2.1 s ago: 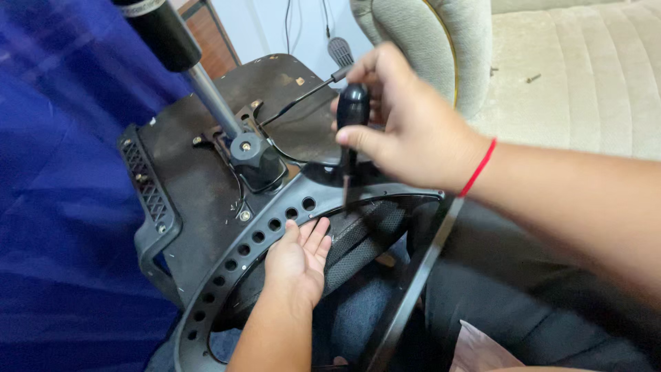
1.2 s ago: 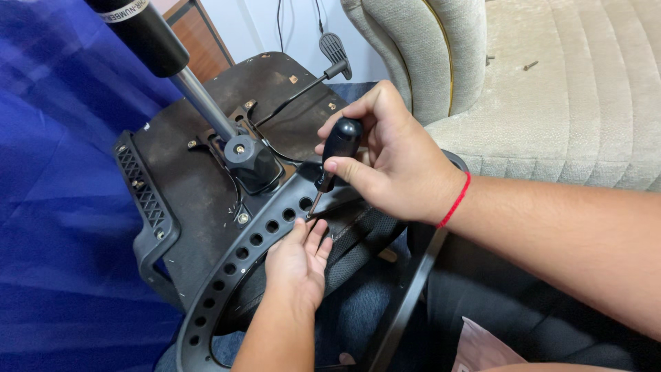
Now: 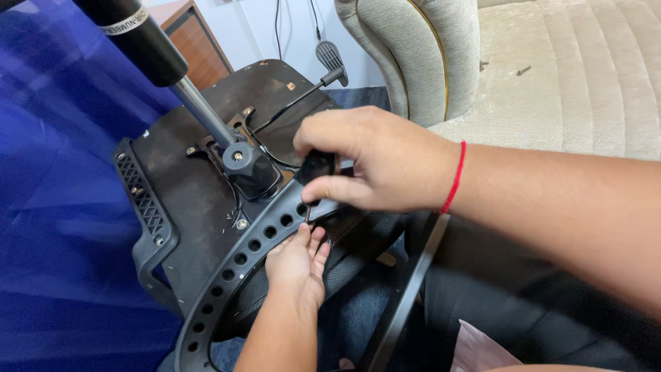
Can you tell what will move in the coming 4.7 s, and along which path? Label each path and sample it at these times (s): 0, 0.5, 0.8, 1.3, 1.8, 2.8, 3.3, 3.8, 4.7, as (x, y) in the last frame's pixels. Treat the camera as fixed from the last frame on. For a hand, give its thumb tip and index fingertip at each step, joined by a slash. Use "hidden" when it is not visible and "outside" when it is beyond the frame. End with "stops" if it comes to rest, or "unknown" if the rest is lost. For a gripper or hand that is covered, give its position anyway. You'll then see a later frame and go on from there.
black-handled screwdriver: (316, 180) (324, 178) (322, 181) (320, 181) (305, 191) (299, 202) (300, 197) (291, 202) (288, 203)
gray plastic chair frame with holes: (318, 208) (320, 207) (319, 208) (319, 207) (319, 209) (305, 214) (322, 206) stops
left hand: (305, 225)/(306, 222) (297, 229)/(305, 224) (297, 228)/(305, 224) (298, 227)/(305, 224) (297, 228)/(306, 223) (290, 227)/(304, 217) stops
right hand: (309, 200)/(304, 156) (316, 184)/(318, 153) (327, 187)/(305, 163) (321, 190)/(305, 151) (319, 192)/(306, 169) (285, 201)/(287, 184) (292, 191)/(307, 174) (288, 200)/(289, 171) (307, 199)/(271, 199)

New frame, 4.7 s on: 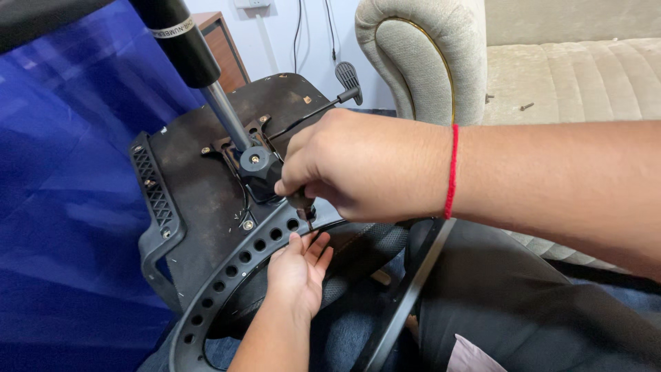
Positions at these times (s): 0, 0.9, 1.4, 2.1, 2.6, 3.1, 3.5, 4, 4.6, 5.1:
black-handled screwdriver: (303, 202) (313, 208) (309, 212) (305, 209) (308, 215) (306, 212) (328, 186) (350, 159) (373, 188) (381, 191)
gray plastic chair frame with holes: (323, 215) (330, 216) (325, 219) (323, 217) (319, 221) (320, 221) (306, 226) (337, 207) (364, 201) (364, 201)
left hand: (293, 233)/(312, 229) (293, 234)/(311, 230) (292, 234)/(311, 230) (291, 234)/(309, 229) (290, 232)/(309, 228) (289, 233)/(309, 227) (289, 233)/(304, 227) (283, 237)/(306, 230) (200, 230)/(202, 233) (217, 233)/(213, 233)
right hand: (320, 201)/(288, 196) (288, 179)/(323, 174) (318, 211)/(297, 208) (322, 207)/(289, 201) (274, 209)/(297, 189) (307, 215)/(284, 199) (295, 221)/(288, 197) (348, 150)/(344, 125) (378, 162)/(375, 147) (392, 162)/(389, 149)

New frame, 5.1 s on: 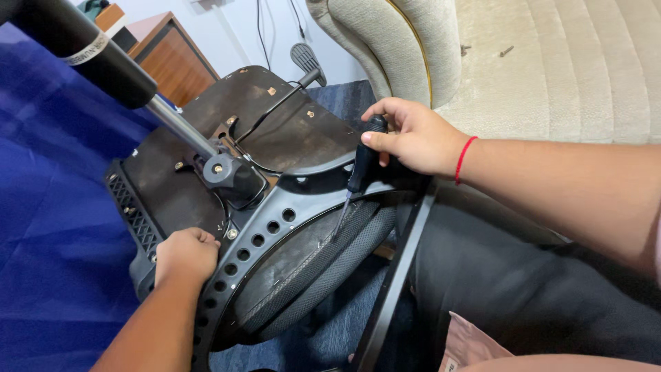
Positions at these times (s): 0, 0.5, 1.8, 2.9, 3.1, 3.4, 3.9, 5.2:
black-handled screwdriver: (360, 170) (407, 86) (367, 159) hidden hidden hidden hidden (386, 185)
left hand: (215, 243)/(212, 244) (201, 217)/(200, 220) (339, 179)/(348, 170) (337, 205)/(351, 200) (340, 201)/(357, 199) (346, 200)/(361, 197) (359, 192)/(363, 200) (368, 191)/(366, 202)
right hand: (365, 139)/(361, 125) (407, 4)/(400, 14) (352, 180)/(356, 179) (374, 194)/(375, 197) (374, 193)/(375, 197) (382, 190)/(381, 195) (384, 188)/(383, 191) (385, 203)/(372, 199)

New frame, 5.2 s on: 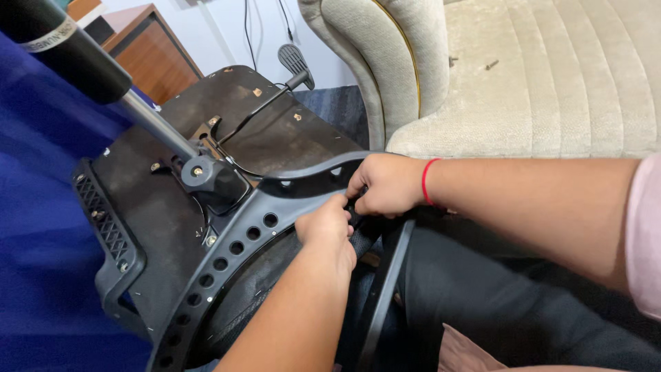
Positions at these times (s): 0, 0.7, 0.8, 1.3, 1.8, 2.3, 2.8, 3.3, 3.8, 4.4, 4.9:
black-handled screwdriver: (364, 192) (429, 205) (430, 207) (432, 210) (430, 210) (402, 183) (365, 114) (360, 128) (357, 130) (339, 135) (326, 130)
right hand: (362, 211)/(349, 206) (362, 213)/(348, 208) (362, 214)/(348, 209) (361, 216)/(348, 211) (367, 213)/(349, 205) (367, 174)/(338, 151) (345, 92)/(358, 41) (347, 112)/(357, 66) (347, 113)/(352, 68) (334, 104)/(327, 74) (319, 98)/(306, 67)

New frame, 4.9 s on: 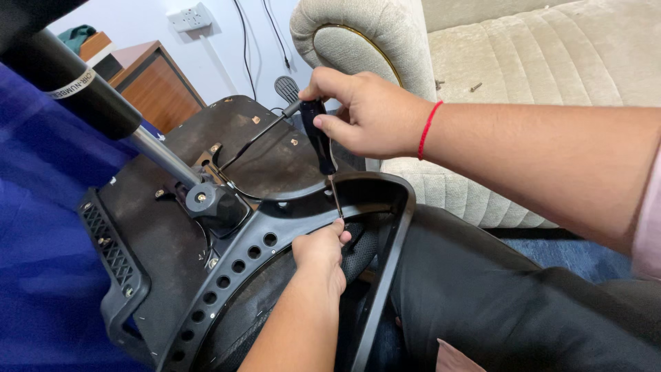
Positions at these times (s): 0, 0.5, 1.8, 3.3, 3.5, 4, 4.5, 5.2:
black-handled screwdriver: (323, 153) (325, 152) (321, 161) (323, 164) (322, 167) (327, 167) (327, 163) (332, 163)
gray plastic chair frame with holes: (288, 227) (288, 229) (284, 233) (243, 247) (247, 242) stops
small silver screw: (342, 219) (340, 220) (340, 221) (340, 227) stops
left hand: (341, 220)/(340, 225) (333, 221)/(337, 221) (363, 366)/outside (317, 247)/(323, 224) (328, 247)/(331, 224) (333, 258)/(335, 230) (328, 263)/(334, 225) (324, 264)/(334, 230)
right hand: (315, 123)/(302, 95) (320, 131)/(308, 97) (315, 143)/(302, 112) (320, 149)/(306, 115) (321, 151)/(307, 117) (329, 148)/(313, 115) (322, 147)/(315, 113) (317, 131)/(323, 110)

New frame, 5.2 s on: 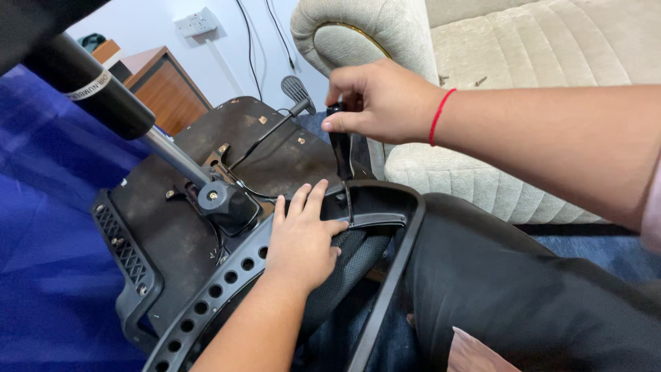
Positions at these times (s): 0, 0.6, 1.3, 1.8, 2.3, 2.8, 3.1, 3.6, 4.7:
black-handled screwdriver: (343, 158) (336, 163) (334, 166) (344, 163) (347, 161) (347, 162) (338, 162) (334, 158) (268, 121)
gray plastic chair frame with holes: (265, 238) (301, 232) (295, 228) (297, 228) (296, 227) (297, 228) (297, 229) (284, 228) (196, 232)
small silver screw: (351, 224) (353, 225) (348, 222) (351, 224) (351, 221) (351, 221) (350, 223) (342, 218) (259, 199)
left hand: (338, 257)/(347, 224) (338, 233)/(352, 233) (312, 230)/(341, 225) (312, 229)/(346, 228) (310, 228)/(343, 226) (312, 228)/(347, 226) (309, 229)/(346, 225) (292, 227)/(334, 225) (210, 220)/(255, 199)
right hand: (328, 127)/(333, 107) (324, 130)/(323, 114) (316, 139)/(324, 122) (326, 131)/(330, 126) (342, 131)/(342, 118) (335, 126)/(343, 123) (331, 126)/(324, 114) (313, 128)/(331, 105) (275, 73)/(271, 55)

